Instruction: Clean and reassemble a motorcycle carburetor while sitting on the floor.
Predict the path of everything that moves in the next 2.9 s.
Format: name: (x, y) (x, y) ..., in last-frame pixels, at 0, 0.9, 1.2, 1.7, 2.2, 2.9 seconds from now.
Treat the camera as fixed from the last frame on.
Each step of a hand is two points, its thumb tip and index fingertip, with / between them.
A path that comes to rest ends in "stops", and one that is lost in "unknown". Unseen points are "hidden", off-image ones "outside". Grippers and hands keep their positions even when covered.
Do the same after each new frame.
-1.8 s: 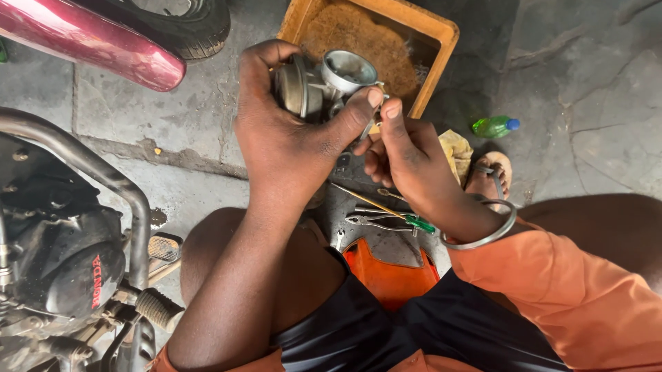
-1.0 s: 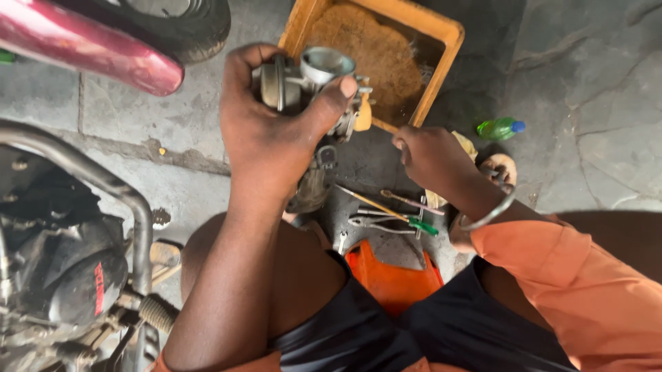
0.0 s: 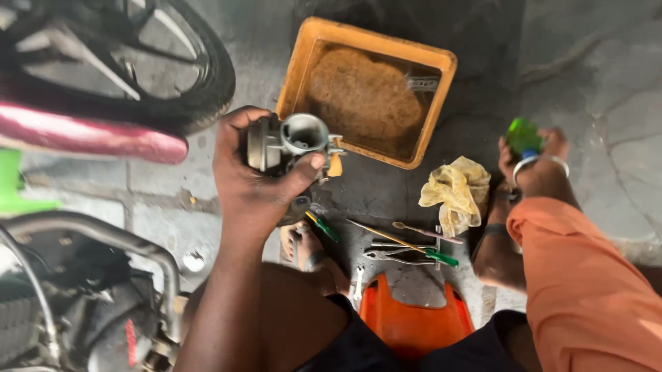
metal carburetor body with yellow floats: (295, 155) (277, 64) (278, 65) (271, 61) (278, 65) (298, 89)
green plastic bottle with blue cap: (523, 139) outside outside (620, 33) (575, 28) (546, 20)
left hand: (321, 159)/(270, 124) (296, 29)/(239, 16) (292, 30)/(238, 18) (288, 45)/(236, 21) (311, 84)/(232, 21) (324, 120)/(253, 50)
right hand: (538, 130)/(512, 133) outside outside outside/(543, 47) outside/(530, 35) outside/(517, 39)

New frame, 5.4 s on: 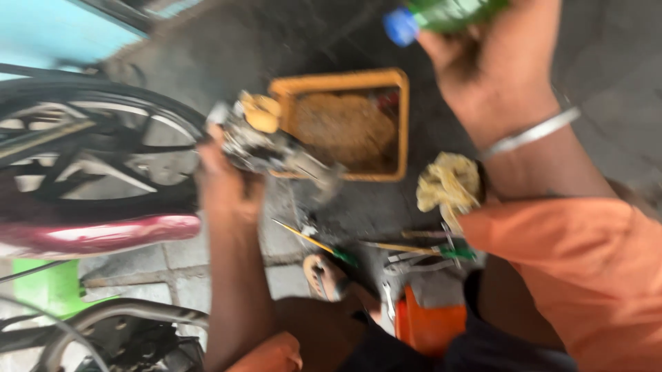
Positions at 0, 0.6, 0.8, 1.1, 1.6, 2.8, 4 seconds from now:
metal carburetor body with yellow floats: (253, 139) (238, 303) (214, 312) (194, 308) (222, 291) (190, 281) (72, 369)
green plastic bottle with blue cap: hidden (359, 5) (385, 41) (389, 42) (354, 48) (426, 152) (407, 150)
silver carburetor float bowl: (309, 227) (309, 227) (309, 227) (309, 227) (309, 227) (309, 227) (279, 240)
left hand: (211, 127)/(222, 117) (166, 342)/(235, 221) (140, 371)/(225, 238) (122, 364)/(218, 239) (152, 308)/(220, 213) (131, 306)/(154, 283) (73, 361)/(66, 368)

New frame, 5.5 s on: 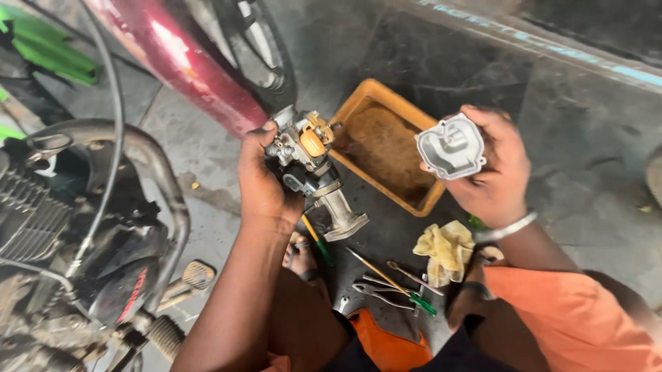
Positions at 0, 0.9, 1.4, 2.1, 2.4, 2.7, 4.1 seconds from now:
metal carburetor body with yellow floats: (305, 150) (359, 178) (364, 186) (376, 186) (385, 198) (386, 201) (405, 203)
silver carburetor float bowl: (451, 147) (557, 253) (589, 275) (584, 216) (530, 212) (492, 210) (564, 216)
left hand: (266, 129)/(288, 117) (325, 155)/(350, 137) (336, 160)/(348, 147) (348, 161)/(358, 145) (349, 174)/(373, 149) (345, 177)/(371, 146) (378, 181)/(390, 150)
right hand: (425, 169)/(467, 119) (477, 238)/(498, 182) (511, 301)/(560, 226) (544, 262)/(568, 178) (507, 246)/(498, 184) (485, 230)/(491, 192) (520, 255)/(529, 193)

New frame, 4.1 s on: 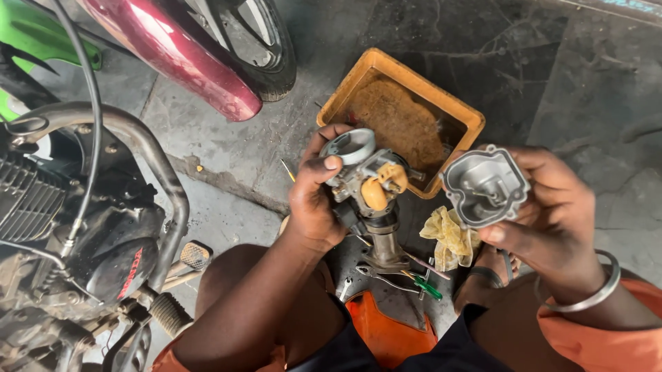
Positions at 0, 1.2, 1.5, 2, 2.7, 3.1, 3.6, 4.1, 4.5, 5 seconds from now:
metal carburetor body with yellow floats: (367, 184) (378, 186) (378, 188) (387, 188) (395, 185) (397, 188) (399, 190) (407, 203) (405, 196) (409, 207)
silver carburetor float bowl: (485, 186) (496, 168) (478, 175) (469, 169) (442, 190) (435, 185) (426, 187) (423, 191) (417, 184) (422, 201)
left hand: (334, 163)/(352, 129) (343, 162)/(365, 139) (341, 164)/(368, 138) (352, 163)/(374, 137) (367, 162)/(376, 137) (374, 163)/(381, 142) (376, 161)/(396, 148) (380, 159)/(430, 167) (372, 155)/(423, 162) (377, 162)/(426, 174)
right hand: (487, 232)/(496, 165) (532, 189)/(483, 146) (501, 211)/(507, 150) (512, 187)/(473, 142) (436, 221)/(460, 162) (431, 216)/(456, 161) (425, 226)/(434, 163) (415, 227)/(416, 162) (423, 214)/(416, 151) (435, 249)/(420, 155)

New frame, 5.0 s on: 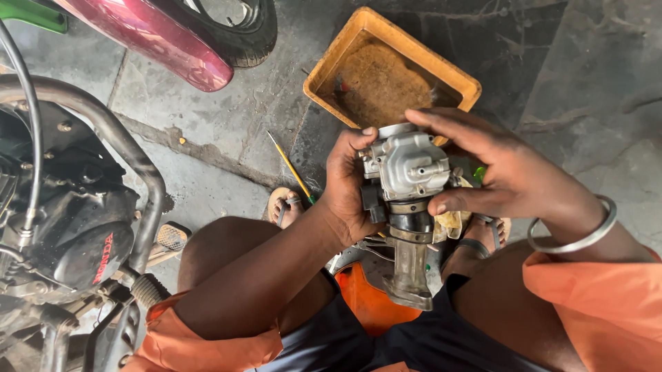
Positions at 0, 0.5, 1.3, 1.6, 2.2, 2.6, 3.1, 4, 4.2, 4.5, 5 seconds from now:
metal carburetor body with yellow floats: (401, 176) (411, 162) (417, 163) (420, 160) (422, 147) (443, 156) (440, 147) (427, 146) (424, 149) (420, 143) (412, 143)
silver carburetor float bowl: (415, 165) (423, 147) (436, 148) (446, 150) (443, 124) (442, 103) (437, 101) (450, 123) (439, 128) (437, 120) (425, 123)
left hand: (366, 129)/(419, 141) (364, 120)/(418, 142) (377, 136)/(415, 132) (382, 135)/(417, 116) (385, 117)/(417, 114) (404, 123)/(442, 140) (392, 119)/(441, 131) (376, 104)/(418, 119) (386, 108)/(420, 123) (390, 107)/(419, 118) (394, 109)/(423, 113)
right hand: (430, 216)/(411, 116) (440, 196)/(435, 108) (439, 185)/(441, 114) (450, 192)/(455, 109) (453, 161)/(455, 89) (465, 106)/(441, 107) (465, 97)/(438, 120) (457, 148)/(455, 94) (449, 158)/(451, 93) (440, 156)/(443, 86) (462, 137)/(441, 86)

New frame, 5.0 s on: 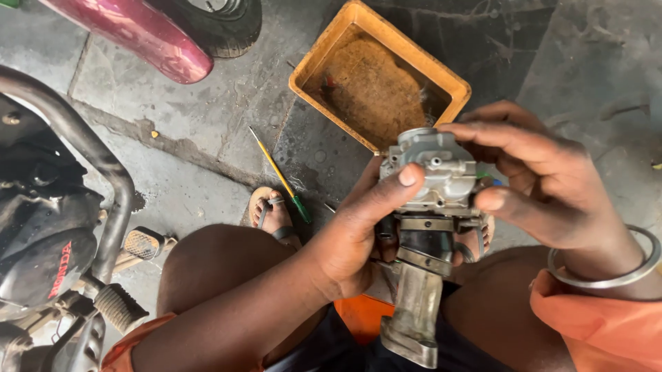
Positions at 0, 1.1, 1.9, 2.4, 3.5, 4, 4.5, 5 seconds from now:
metal carburetor body with yellow floats: (424, 196) (423, 192) (411, 186) (403, 186) (414, 192) (417, 199) (426, 210) (346, 138)
silver carburetor float bowl: (440, 174) (579, 147) (504, 199) (457, 202) (446, 197) (433, 192) (416, 194) (316, 121)
left hand: (411, 167)/(434, 153) (400, 169)/(412, 138) (402, 176)/(398, 133) (401, 185)/(389, 132) (443, 255)/(410, 136) (426, 225)/(405, 142) (373, 219)/(421, 155) (288, 145)/(344, 141)
right hand: (483, 199)/(461, 133) (601, 187)/(567, 121) (501, 213)/(530, 153) (464, 239)/(492, 182) (439, 220)/(466, 162) (475, 240)/(497, 148) (476, 160)/(484, 145) (434, 224)/(434, 211)

